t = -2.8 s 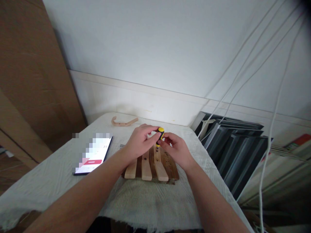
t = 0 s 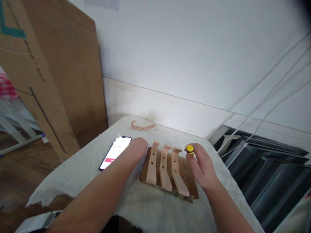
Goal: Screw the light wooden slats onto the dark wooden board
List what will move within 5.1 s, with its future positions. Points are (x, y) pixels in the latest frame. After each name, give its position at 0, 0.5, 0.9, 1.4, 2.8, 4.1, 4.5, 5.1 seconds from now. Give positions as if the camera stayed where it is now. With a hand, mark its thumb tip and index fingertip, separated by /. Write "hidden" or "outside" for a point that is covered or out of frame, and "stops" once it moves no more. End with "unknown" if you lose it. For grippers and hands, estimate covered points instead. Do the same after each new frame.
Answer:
yellow and black screwdriver: (190, 152) (184, 153) (196, 147) (194, 149) (197, 147) (187, 154) stops
left hand: (143, 147)/(143, 150) (143, 141)/(145, 142) (176, 153)/(178, 155) (182, 165)/(179, 170) (182, 164)/(181, 169) (183, 145)/(186, 145) (181, 144)/(184, 145) (184, 147)/(186, 146)
right hand: (189, 154)/(185, 152) (182, 155)/(180, 154) (191, 149)/(190, 148) (191, 151)/(191, 153) (193, 148)/(191, 149) (182, 156)/(185, 158) (182, 155)/(185, 157) (180, 156)/(182, 158)

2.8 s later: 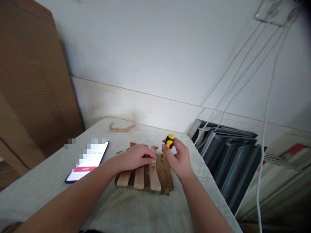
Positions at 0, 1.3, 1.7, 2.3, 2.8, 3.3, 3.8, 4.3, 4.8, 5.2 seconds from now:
yellow and black screwdriver: (168, 144) (158, 151) (160, 150) (158, 150) (155, 151) (156, 151) (157, 151) (156, 151) stops
left hand: (156, 162)/(156, 167) (153, 144)/(156, 143) (152, 143)/(155, 143) (153, 145)/(157, 144) (157, 151)/(161, 142) (158, 151)/(158, 141) (157, 151)/(157, 144) (158, 151)/(159, 151) (157, 150)/(157, 149) (156, 150)/(157, 146)
right hand: (164, 145)/(163, 146) (153, 154)/(156, 156) (153, 153)/(157, 155) (152, 154)/(154, 156) (154, 156)/(152, 154) (153, 157)/(153, 157) (152, 156)/(155, 156) (154, 157)/(153, 156) stops

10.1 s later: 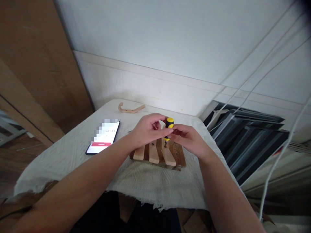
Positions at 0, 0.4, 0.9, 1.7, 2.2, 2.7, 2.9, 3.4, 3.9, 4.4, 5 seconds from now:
yellow and black screwdriver: (169, 128) (170, 129) (170, 129) (170, 130) (174, 135) (169, 133) (171, 133) (175, 133) (175, 134) (173, 114) (143, 103)
left hand: (172, 131)/(170, 127) (173, 131)/(170, 129) (171, 128)/(169, 127) (172, 134)/(171, 127) (176, 139)/(175, 136) (175, 134)/(171, 131) (174, 134)/(175, 134) (176, 133)/(172, 139) (176, 134)/(179, 134) (164, 113)/(172, 103) (119, 104)/(124, 101)
right hand: (168, 137)/(166, 134) (166, 137)/(166, 135) (167, 137)/(166, 133) (164, 138)/(166, 137) (169, 140)/(173, 143) (169, 140)/(169, 142) (168, 139)/(170, 141) (170, 139)/(172, 142) (170, 138)/(170, 139) (169, 117)/(166, 118) (138, 103)/(140, 106)

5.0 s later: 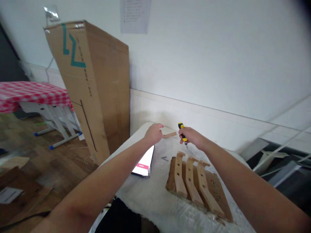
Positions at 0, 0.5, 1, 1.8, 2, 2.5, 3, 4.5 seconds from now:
yellow and black screwdriver: (183, 134) (179, 130) (203, 133) (241, 188) (240, 187) (239, 186) (238, 187) (251, 183)
light wooden hook slat: (166, 135) (167, 137) (185, 129) (219, 192) (218, 192) (216, 191) (215, 190) (222, 194)
left hand: (160, 130)/(163, 128) (159, 132)/(157, 129) (171, 122)/(171, 121) (225, 166)/(222, 165) (221, 166)/(216, 166) (224, 168)/(217, 166) (219, 167)/(216, 164) (200, 132)/(196, 129)
right hand: (178, 133)/(180, 136) (173, 134)/(176, 133) (196, 127)/(194, 130) (227, 185)/(228, 185) (224, 185)/(230, 187) (224, 184)/(231, 186) (224, 183)/(230, 187) (240, 177)/(245, 185)

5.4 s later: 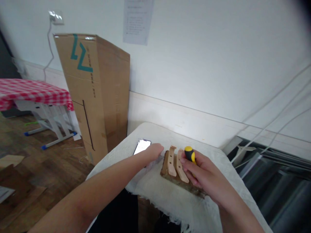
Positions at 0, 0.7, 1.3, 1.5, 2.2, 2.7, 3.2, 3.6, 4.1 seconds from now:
yellow and black screwdriver: (190, 157) (229, 156) (227, 158) (228, 159) (225, 159) (212, 158) (209, 160) (208, 160) (217, 163)
left hand: (161, 156)/(160, 155) (204, 154)/(206, 153) (207, 164)/(211, 165) (206, 162)/(208, 163) (201, 166)/(205, 169) (202, 166)/(206, 169) (201, 172)/(206, 178) (200, 173)/(207, 176) (203, 174)/(208, 176)
right hand: (180, 159)/(182, 165) (221, 156)/(218, 152) (220, 156)/(219, 157) (220, 156)/(219, 157) (223, 152)/(216, 155) (209, 162)/(206, 154) (205, 160)/(202, 156) (203, 159)/(201, 155) (209, 164)/(208, 166)

